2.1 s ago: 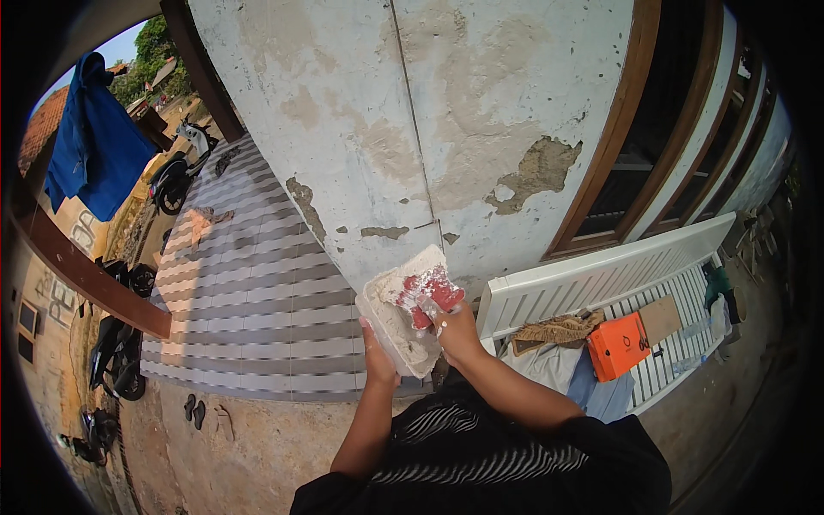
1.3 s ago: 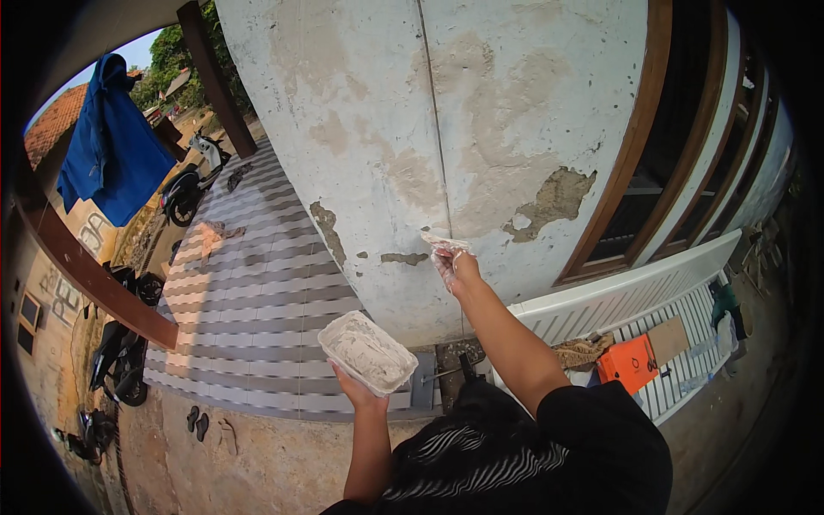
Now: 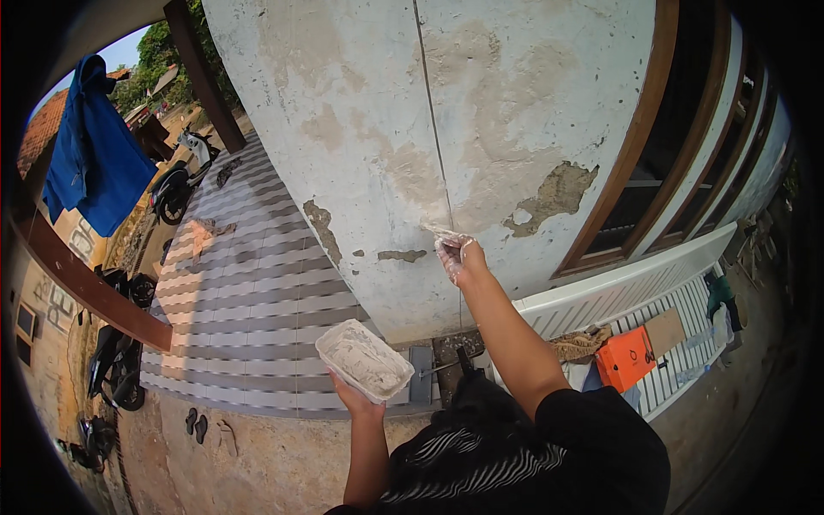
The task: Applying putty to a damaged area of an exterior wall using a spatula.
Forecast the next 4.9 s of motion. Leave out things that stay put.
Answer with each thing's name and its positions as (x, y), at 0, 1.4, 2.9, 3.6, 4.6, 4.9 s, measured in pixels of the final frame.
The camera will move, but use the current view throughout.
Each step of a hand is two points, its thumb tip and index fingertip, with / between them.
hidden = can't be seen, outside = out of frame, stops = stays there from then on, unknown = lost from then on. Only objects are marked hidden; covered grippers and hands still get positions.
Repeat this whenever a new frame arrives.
red putty spatula: (447, 237) (442, 246) (433, 253) (445, 234) (407, 240) (423, 258)
right hand: (454, 236)/(448, 232) (441, 241)/(442, 234) (435, 248)/(434, 243) (446, 235)/(442, 231) (410, 256)/(409, 248) (426, 274)/(428, 263)

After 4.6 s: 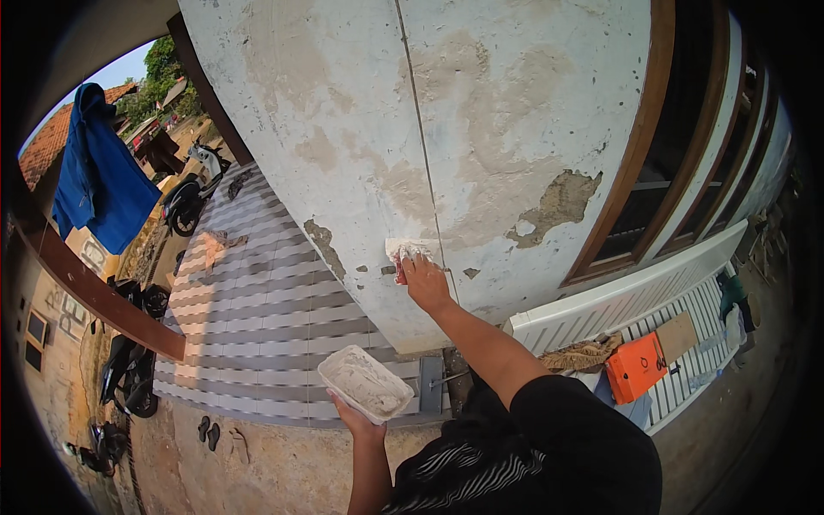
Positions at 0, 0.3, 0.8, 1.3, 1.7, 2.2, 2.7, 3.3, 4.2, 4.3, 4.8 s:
plastic tub of putty: (366, 384) (366, 383) (366, 383) (361, 390) (360, 392) (360, 395) (370, 389) (388, 373) (447, 337) (446, 338) (421, 350)
red putty spatula: (408, 255) (425, 272) (417, 255) (429, 251) (416, 255) (433, 255) (437, 270) (461, 289) (507, 290) (506, 291) (477, 328)
left hand: (328, 391)/(343, 368) (330, 390)/(345, 367) (329, 390)/(344, 368) (324, 396)/(338, 373) (322, 400)/(337, 377) (324, 401)/(338, 377) (332, 394)/(348, 371) (352, 371)/(372, 347) (404, 330)/(431, 307) (403, 332)/(430, 308) (378, 357)/(402, 324)
right hand: (411, 271)/(410, 264) (429, 288)/(431, 277) (410, 263)/(424, 254) (418, 274)/(426, 260) (418, 271)/(419, 258) (441, 260)/(448, 251) (444, 276)/(449, 267) (469, 294)/(472, 284) (509, 300)/(508, 299) (508, 302)/(506, 300) (476, 340)/(474, 332)

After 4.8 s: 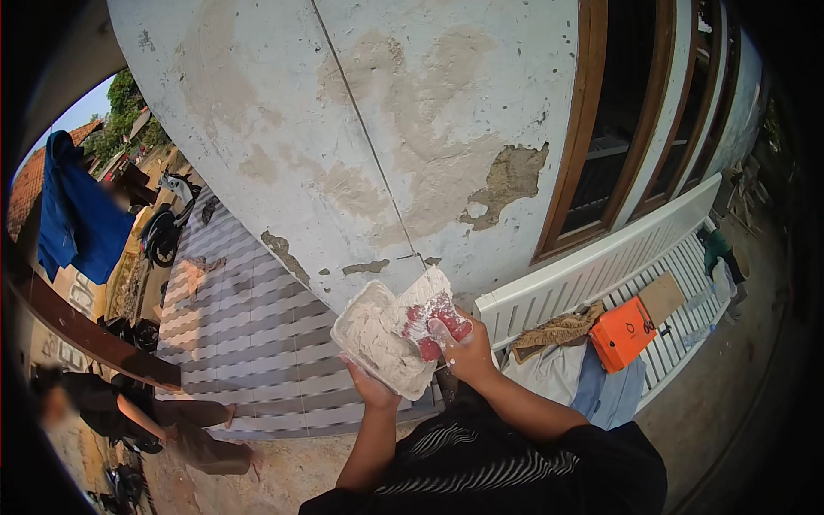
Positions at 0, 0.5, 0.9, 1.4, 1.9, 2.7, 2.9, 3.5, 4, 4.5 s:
plastic tub of putty: (381, 341) (380, 349) (389, 355) (372, 357) (358, 356) (377, 363) (378, 365) (384, 367) (370, 371) (347, 382)
red putty spatula: (430, 313) (423, 323) (420, 311) (397, 331) (407, 316) (400, 320) (399, 324) (386, 343) (395, 323) (428, 299)
left hand: (340, 353)/(361, 319) (343, 364)/(363, 329) (349, 367)/(370, 333) (333, 364)/(354, 332) (314, 367)/(333, 333) (331, 370)/(353, 337) (330, 368)/(355, 337) (338, 363)/(365, 338) (323, 373)/(347, 342) (307, 389)/(321, 360)
right hand: (431, 325)/(428, 317) (426, 333)/(421, 326) (425, 322)/(420, 317) (404, 343)/(400, 333) (417, 335)/(412, 324) (414, 330)/(411, 320) (418, 333)/(412, 319) (400, 351)/(389, 339) (405, 340)/(400, 331) (444, 307)/(436, 301)

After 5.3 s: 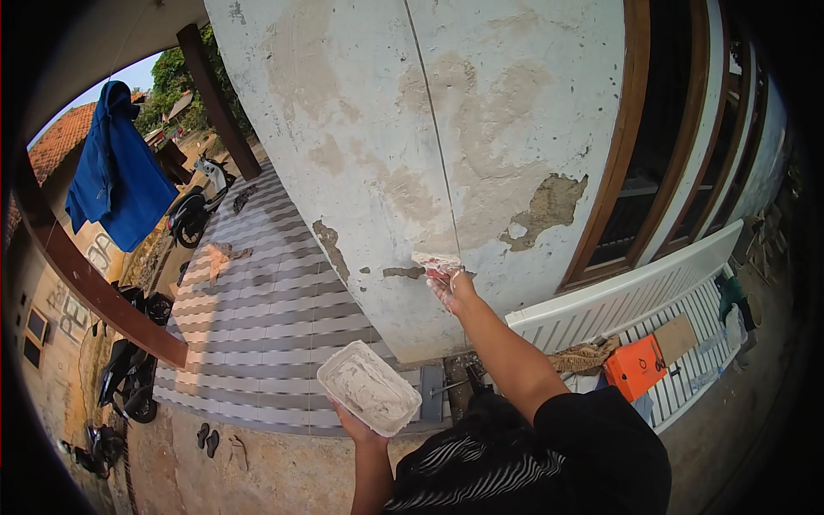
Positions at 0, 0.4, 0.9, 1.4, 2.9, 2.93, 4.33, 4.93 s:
plastic tub of putty: (368, 389) (369, 387) (370, 387) (371, 387) (371, 390) (371, 389) (391, 384) (404, 398)
red putty spatula: (438, 267) (442, 252) (449, 247) (441, 254) (457, 257) (455, 260) (438, 333) (450, 324)
left hand: (328, 392)/(346, 365) (329, 391)/(347, 364) (329, 392)/(347, 366) (330, 393)/(349, 366) (330, 394)/(350, 368) (330, 393)/(351, 368) (342, 385)/(367, 354) (362, 409)/(389, 367)
right hand: (441, 266)/(432, 265) (450, 250)/(440, 246) (460, 249)/(451, 244) (445, 253)/(439, 250) (463, 260)/(455, 255) (463, 263)/(455, 259) (442, 344)/(439, 334) (457, 326)/(467, 306)

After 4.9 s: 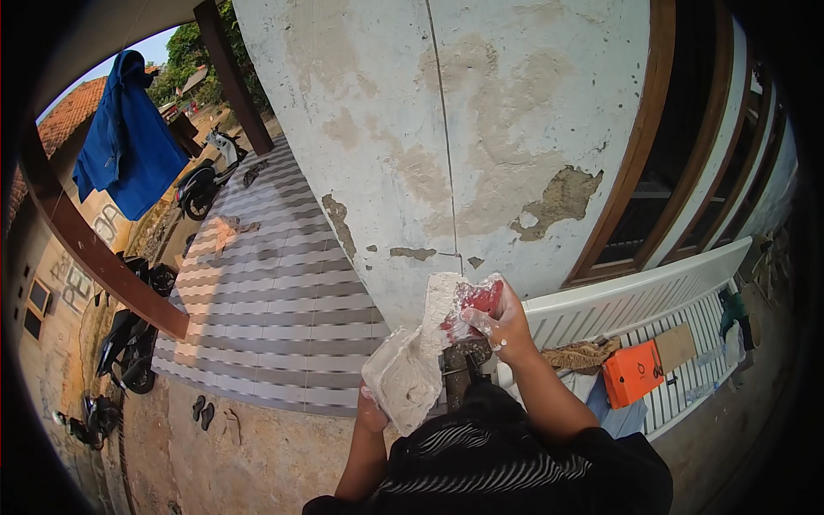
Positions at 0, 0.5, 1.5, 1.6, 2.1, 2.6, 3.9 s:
plastic tub of putty: (403, 380) (407, 381) (363, 350) (363, 350) (359, 350) (359, 348) (376, 352)
red putty spatula: (456, 308) (435, 318) (424, 330) (425, 331) (416, 340) (413, 343) (445, 337)
left hand: (359, 388)/(390, 348) (372, 378)/(400, 345) (311, 373)/(334, 328) (312, 378)/(336, 329) (311, 370)/(337, 325) (310, 372)/(332, 328) (324, 365)/(351, 324)
right hand: (463, 310)/(474, 291) (442, 326)/(450, 293) (433, 338)/(440, 314) (433, 341)/(435, 323) (422, 354)/(425, 342) (420, 355)/(417, 344) (446, 352)/(444, 342)

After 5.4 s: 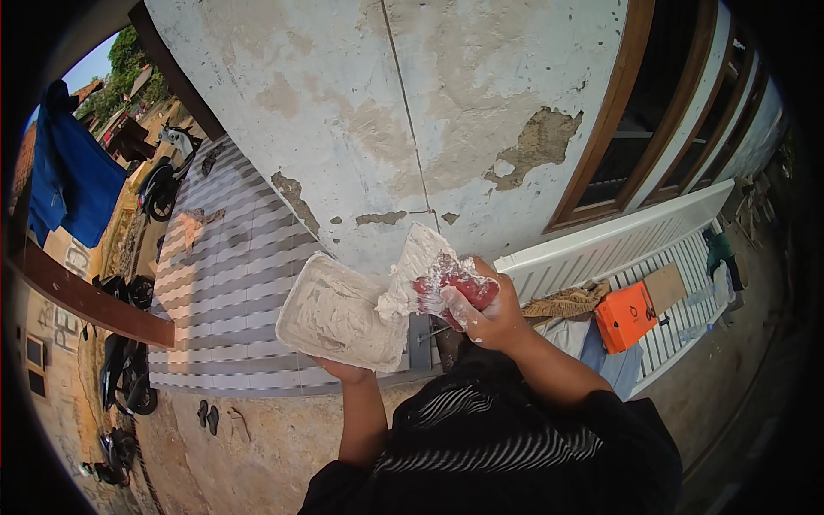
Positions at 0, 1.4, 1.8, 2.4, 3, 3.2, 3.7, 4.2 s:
plastic tub of putty: (342, 314) (383, 235) (395, 241) (404, 257) (407, 262) (388, 266) (324, 275) (281, 312)
red putty spatula: (435, 278) (441, 224) (460, 208) (457, 196) (481, 178) (486, 184) (431, 237) (383, 257)
left hand: (295, 339)/(310, 295) (349, 255)/(362, 223) (351, 252)/(365, 223) (359, 257)/(378, 234) (362, 262)/(380, 238) (345, 264)/(364, 240) (301, 281)/(320, 251) (255, 313)/(273, 289)
right hand: (436, 303)/(440, 291) (452, 224)/(444, 215) (472, 209)/(465, 203) (464, 199)/(460, 198) (491, 180)/(489, 172) (498, 187)/(494, 179) (439, 241)/(436, 232) (397, 257)/(384, 254)

